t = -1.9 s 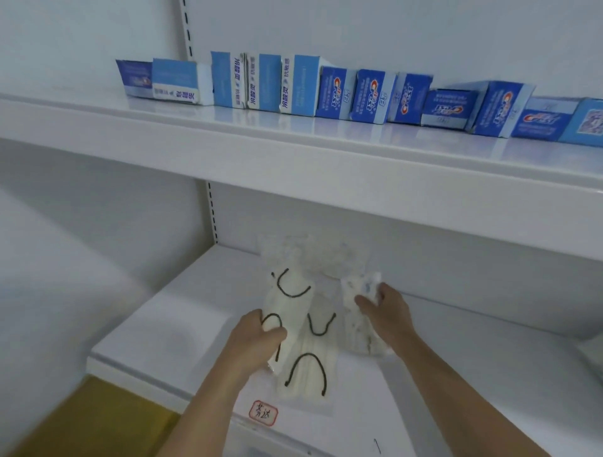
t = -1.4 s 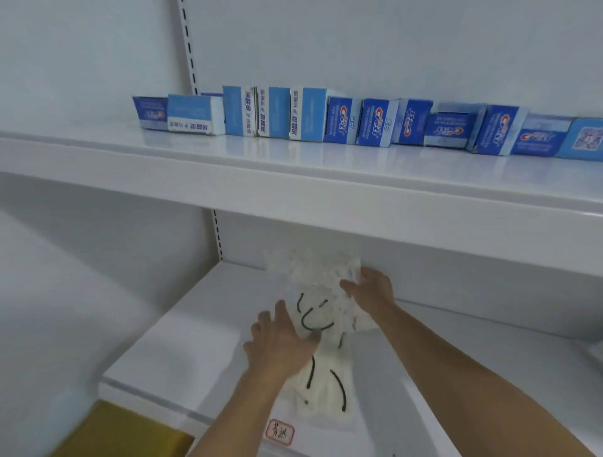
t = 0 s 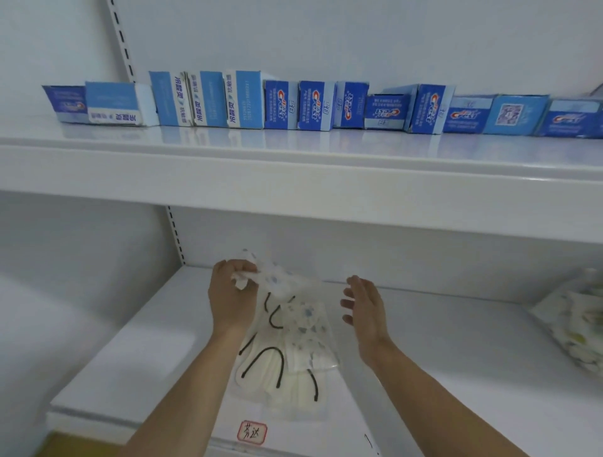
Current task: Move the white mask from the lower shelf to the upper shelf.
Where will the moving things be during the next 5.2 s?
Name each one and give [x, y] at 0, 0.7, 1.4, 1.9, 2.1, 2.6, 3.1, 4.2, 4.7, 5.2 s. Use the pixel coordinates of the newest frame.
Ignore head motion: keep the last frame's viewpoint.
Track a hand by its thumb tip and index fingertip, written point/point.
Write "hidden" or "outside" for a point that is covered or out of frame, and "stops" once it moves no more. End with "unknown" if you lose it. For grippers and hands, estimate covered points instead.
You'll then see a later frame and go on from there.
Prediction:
white masks with black ear loops: [267, 351] [267, 351] [267, 351] [267, 351] [267, 351] [267, 351] hidden [376, 372] outside outside
patterned white masks in clear wrappers: [285, 302] [294, 315] [229, 326] [278, 309] [268, 325] [251, 344] [312, 352] [576, 418] outside hidden
left hand: [249, 282]/[255, 269] [254, 318]/[268, 310] [218, 326]/[171, 315] [272, 309]/[236, 287] [260, 330]/[234, 299] [229, 345]/[206, 320] [306, 322]/[294, 309] [390, 405]/[364, 369] outside outside
right hand: [353, 279]/[347, 282] [308, 314]/[304, 305] [307, 290]/[305, 289] [296, 326]/[284, 316] [316, 325]/[302, 313] [334, 325]/[329, 311] [313, 352]/[332, 311] [553, 404]/[548, 388] outside unknown

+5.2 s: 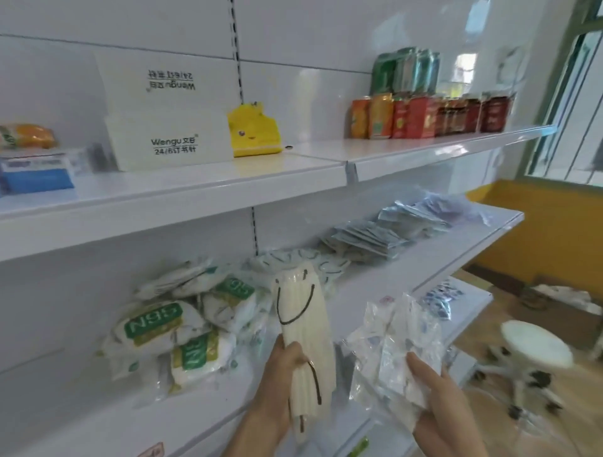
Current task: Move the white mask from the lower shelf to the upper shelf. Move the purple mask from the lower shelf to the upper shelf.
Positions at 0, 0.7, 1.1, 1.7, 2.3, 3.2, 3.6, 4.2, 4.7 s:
white masks with black ear loops: [304, 344] [315, 272] [347, 248] [353, 249] [353, 249] hidden hidden hidden hidden
patterned white masks in clear wrappers: [396, 358] [402, 254] [419, 228] [424, 212] [435, 206] hidden hidden hidden hidden
left hand: [308, 360]/[311, 337] [321, 263]/[305, 244] [358, 238]/[339, 221] [411, 236]/[403, 224] [378, 246]/[375, 229] unknown
right hand: [404, 358]/[400, 340] [405, 263]/[398, 260] [419, 240]/[413, 232] [423, 203]/[421, 206] [399, 240]/[395, 235] outside outside outside outside

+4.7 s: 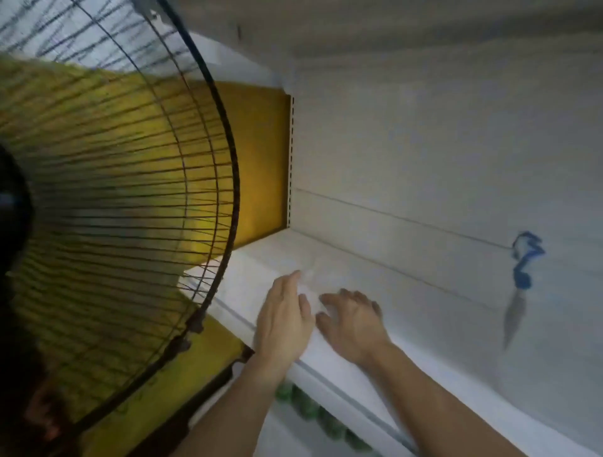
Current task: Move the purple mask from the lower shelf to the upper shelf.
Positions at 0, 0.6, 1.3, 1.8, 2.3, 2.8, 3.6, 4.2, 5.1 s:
purple mask in clear wrapper: [311, 283] [284, 299] [198, 367] [199, 400] [216, 398] hidden hidden hidden hidden
left hand: [300, 294]/[299, 271] [263, 312]/[263, 283] [189, 394]/[202, 385] [189, 431]/[201, 417] [208, 414]/[221, 416] unknown
right hand: [320, 312]/[321, 295] [309, 324]/[299, 318] [256, 414]/[248, 398] [250, 432]/[256, 407] [238, 428]/[229, 400] unknown

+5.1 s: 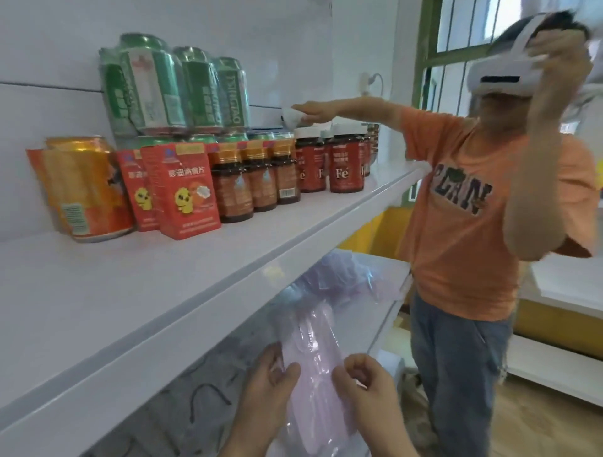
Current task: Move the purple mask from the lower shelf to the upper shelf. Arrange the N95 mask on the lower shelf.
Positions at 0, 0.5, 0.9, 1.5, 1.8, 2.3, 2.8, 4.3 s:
purple mask in clear wrapper: [311, 377] [347, 292] [335, 276] [335, 276] [335, 276] hidden hidden hidden
purple mask in clear wrapper: [320, 375] [352, 290] [339, 273] [339, 273] [339, 273] hidden hidden hidden
left hand: [304, 370]/[300, 354] [323, 288]/[325, 285] [301, 297]/[298, 294] [274, 321]/[270, 315] [201, 427]/[196, 415] unknown
right hand: [330, 378]/[339, 381] [356, 287]/[363, 277] [330, 263]/[331, 252] [322, 296]/[310, 283] [271, 363]/[253, 350] unknown

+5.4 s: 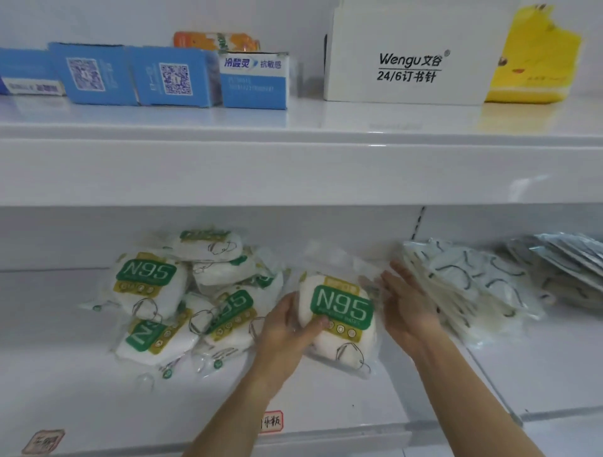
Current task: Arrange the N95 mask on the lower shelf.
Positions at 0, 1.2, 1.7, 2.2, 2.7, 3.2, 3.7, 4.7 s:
N95 mask pack with green label: [339, 313] [384, 323] [384, 373] [372, 336] [348, 270] [312, 256] [313, 258] hidden
N95 mask pack with green label: [267, 281] [267, 281] [267, 281] [267, 281] [267, 281] [267, 281] [256, 278] [289, 285]
left hand: [324, 321]/[316, 302] [343, 350]/[321, 328] [337, 298]/[345, 298] [318, 261]/[323, 264] [286, 310]/[294, 321] [259, 314]/[261, 314] [260, 307]/[251, 294] [262, 316]/[268, 298]
right hand: [383, 273]/[384, 264] [401, 300]/[395, 297] [389, 302]/[376, 307] [382, 360]/[375, 341] [353, 288]/[356, 283] [321, 267]/[330, 266] [328, 272]/[340, 257] [304, 286]/[300, 280]

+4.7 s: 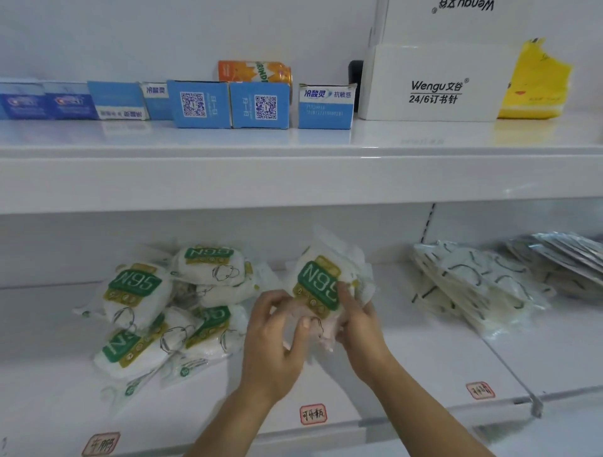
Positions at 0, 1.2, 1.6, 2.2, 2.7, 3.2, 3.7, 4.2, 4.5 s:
N95 mask pack with green label: [325, 285] [326, 344] [327, 342] [386, 308] [386, 302] [377, 256] stops
left hand: [304, 313]/[306, 298] [316, 320]/[303, 315] [310, 324]/[306, 316] [371, 337]/[366, 334] [373, 307]/[375, 300] [324, 312]/[327, 293] [328, 315]/[325, 285] [321, 328]/[321, 321] [287, 335]/[296, 332]
right hand: [336, 286]/[329, 281] [329, 282]/[337, 267] [338, 269]/[355, 251] [407, 262]/[403, 273] [416, 266]/[405, 269] [383, 267]/[395, 255] [386, 258]/[394, 248] [385, 266]/[406, 238] [271, 285]/[278, 261]

